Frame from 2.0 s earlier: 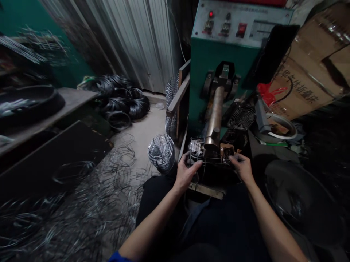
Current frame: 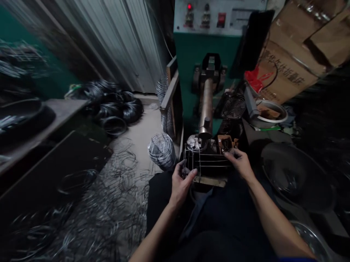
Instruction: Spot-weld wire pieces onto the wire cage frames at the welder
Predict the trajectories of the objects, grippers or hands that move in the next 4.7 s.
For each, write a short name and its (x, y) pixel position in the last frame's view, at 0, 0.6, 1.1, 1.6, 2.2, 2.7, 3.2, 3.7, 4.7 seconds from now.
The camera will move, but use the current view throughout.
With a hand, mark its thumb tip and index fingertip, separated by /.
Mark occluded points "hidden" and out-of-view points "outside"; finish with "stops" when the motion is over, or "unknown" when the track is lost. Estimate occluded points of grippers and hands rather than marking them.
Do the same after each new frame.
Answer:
wire cage frame: (203, 162) (203, 158) (204, 155) (205, 155) (197, 184) (203, 164) (201, 156) stops
left hand: (195, 170)/(187, 161) (196, 164)/(188, 158) (197, 159)/(190, 154) (197, 162)/(189, 156) (186, 199)/(184, 183) (193, 177)/(189, 166) (193, 171)/(187, 159) (194, 166)/(189, 155) (195, 165)/(187, 153)
right hand: (225, 153)/(234, 160) (222, 151)/(231, 156) (222, 146)/(231, 151) (227, 148)/(233, 154) (222, 179)/(221, 178) (221, 157)/(228, 163) (216, 149)/(224, 153) (216, 145)/(226, 148) (216, 147)/(224, 152)

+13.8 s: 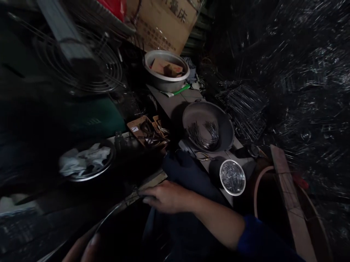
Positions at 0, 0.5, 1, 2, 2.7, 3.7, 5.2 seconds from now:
wire cage frame: (123, 229) (127, 231) outside outside outside outside outside
right hand: (145, 203)/(135, 200) (139, 200)/(128, 196) (139, 219)/(126, 218) (110, 222)/(98, 218) (97, 236)/(97, 231) outside/(34, 254) outside

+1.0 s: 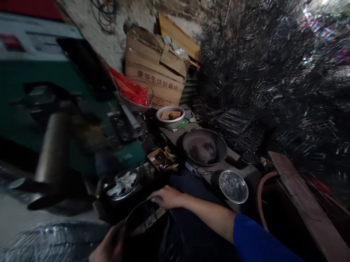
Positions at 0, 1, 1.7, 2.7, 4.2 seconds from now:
wire cage frame: (147, 229) (148, 250) (149, 248) (140, 251) (139, 249)
left hand: (123, 230)/(124, 225) (107, 224)/(113, 218) (102, 223)/(109, 218) (75, 230)/(87, 221) (75, 227)/(87, 219)
right hand: (153, 201)/(147, 201) (139, 197)/(134, 197) (135, 195)/(134, 197) (118, 193)/(117, 195) (114, 194)/(117, 197)

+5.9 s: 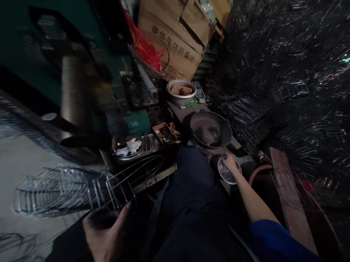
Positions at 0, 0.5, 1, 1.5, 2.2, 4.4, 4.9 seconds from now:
wire cage frame: hidden (109, 189) (105, 185) (94, 186) (90, 185) hidden hidden
right hand: (218, 154)/(218, 156) (143, 164)/(139, 166) (130, 167)/(125, 170) (130, 164)/(113, 169) (118, 162)/(103, 166) (221, 172)/(223, 171) (220, 161)/(222, 159)

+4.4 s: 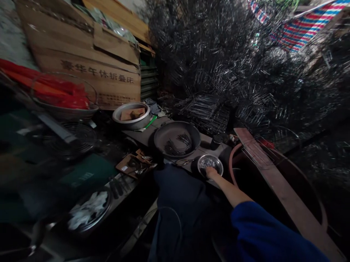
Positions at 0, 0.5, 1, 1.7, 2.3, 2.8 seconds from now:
right hand: (204, 173)/(206, 171) (199, 165)/(200, 162) (171, 170)/(166, 169) (94, 251)/outside (77, 253)/outside (47, 261)/outside

